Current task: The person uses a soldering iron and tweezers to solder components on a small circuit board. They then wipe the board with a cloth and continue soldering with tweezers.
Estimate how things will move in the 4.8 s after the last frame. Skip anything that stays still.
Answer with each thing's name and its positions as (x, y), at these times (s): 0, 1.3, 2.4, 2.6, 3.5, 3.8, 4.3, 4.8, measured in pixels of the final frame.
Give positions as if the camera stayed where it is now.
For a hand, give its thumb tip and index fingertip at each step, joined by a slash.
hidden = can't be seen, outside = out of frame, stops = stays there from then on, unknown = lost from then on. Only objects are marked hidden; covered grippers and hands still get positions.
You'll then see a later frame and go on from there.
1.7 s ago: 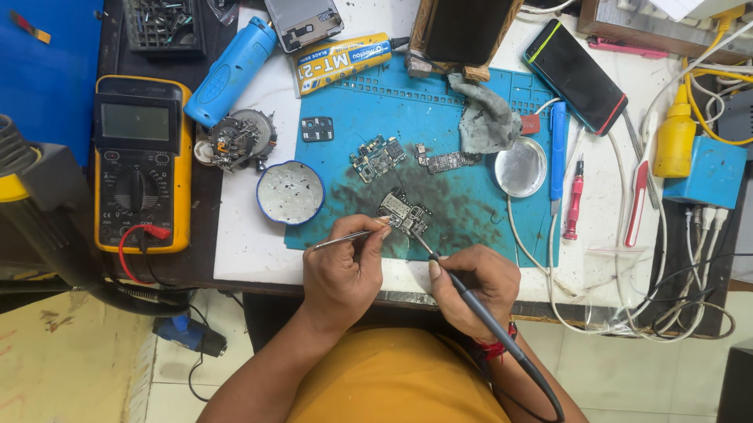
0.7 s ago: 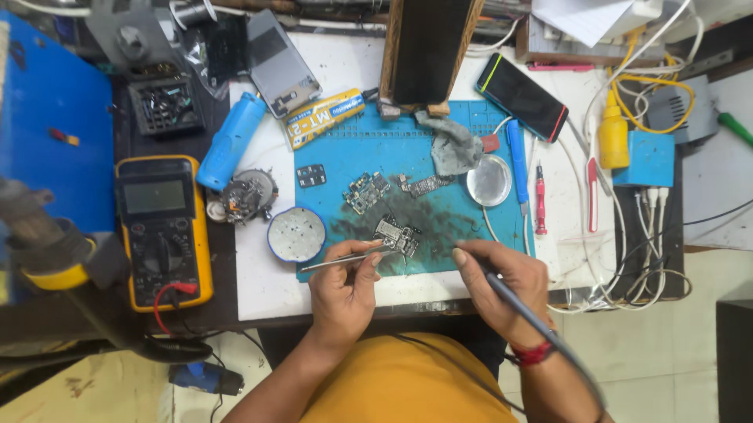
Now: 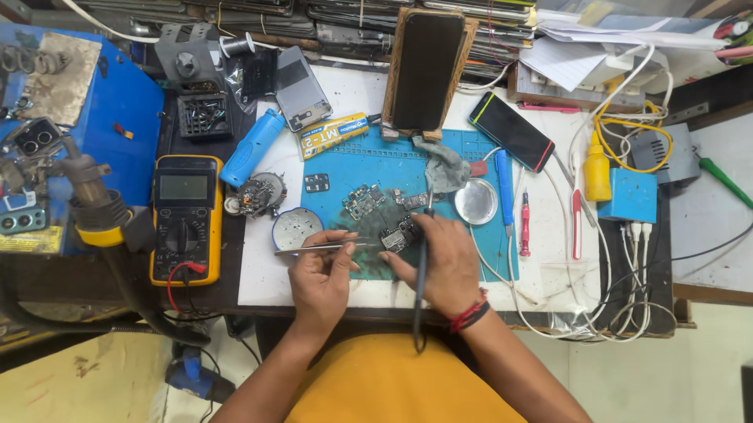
grey-handled soldering iron: (424, 256) (448, 280) (444, 276) stops
metal tweezers: (321, 248) (354, 242) stops
small circuit board with silver shield: (400, 235) (392, 224) (391, 220) stops
left hand: (351, 247)/(344, 234) (377, 238)/(374, 235) stops
right hand: (391, 252)/(413, 217) (417, 258)/(424, 254) stops

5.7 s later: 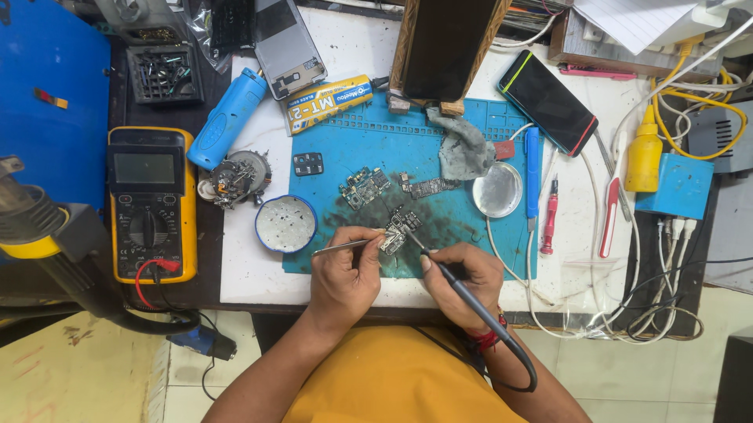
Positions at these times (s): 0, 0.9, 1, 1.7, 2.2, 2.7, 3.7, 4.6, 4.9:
grey-handled soldering iron: (456, 284) (454, 284) (458, 284) (457, 288) (465, 288) (427, 271) (451, 290) stops
metal tweezers: (348, 243) (349, 244) (349, 244) (350, 244) (350, 244) (321, 251) (346, 238) stops
left hand: (379, 238)/(375, 233) (379, 238)/(375, 233) (379, 238)/(375, 233) (380, 238)/(376, 233) (380, 238)/(376, 233) (357, 245)/(348, 236) (375, 234)/(370, 229) stops
right hand: (427, 258)/(435, 256) (425, 258)/(433, 256) (425, 258)/(434, 256) (427, 261)/(434, 260) (435, 259)/(439, 251) (409, 255)/(405, 222) (419, 264)/(430, 260) stops

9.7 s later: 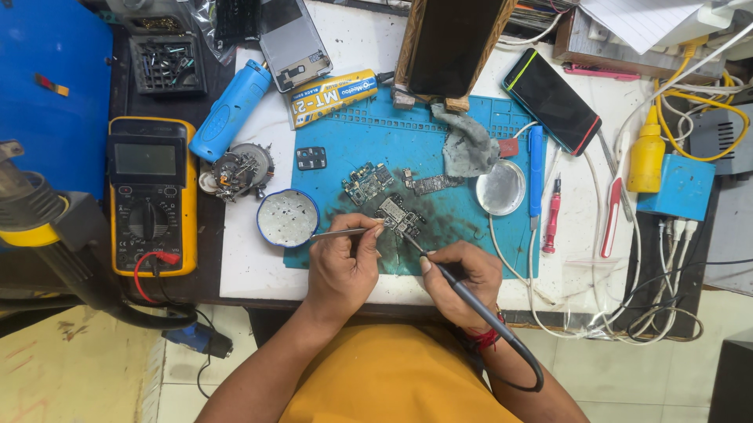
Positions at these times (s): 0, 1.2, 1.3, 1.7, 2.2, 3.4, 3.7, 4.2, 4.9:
grey-handled soldering iron: (458, 287) (456, 286) (457, 287) (463, 286) (438, 289) (451, 288) stops
right hand: (429, 259)/(434, 258) (426, 259)/(432, 258) (426, 259)/(432, 258) (433, 259)/(438, 253) (416, 260)/(419, 243) (418, 264)/(424, 260) stops

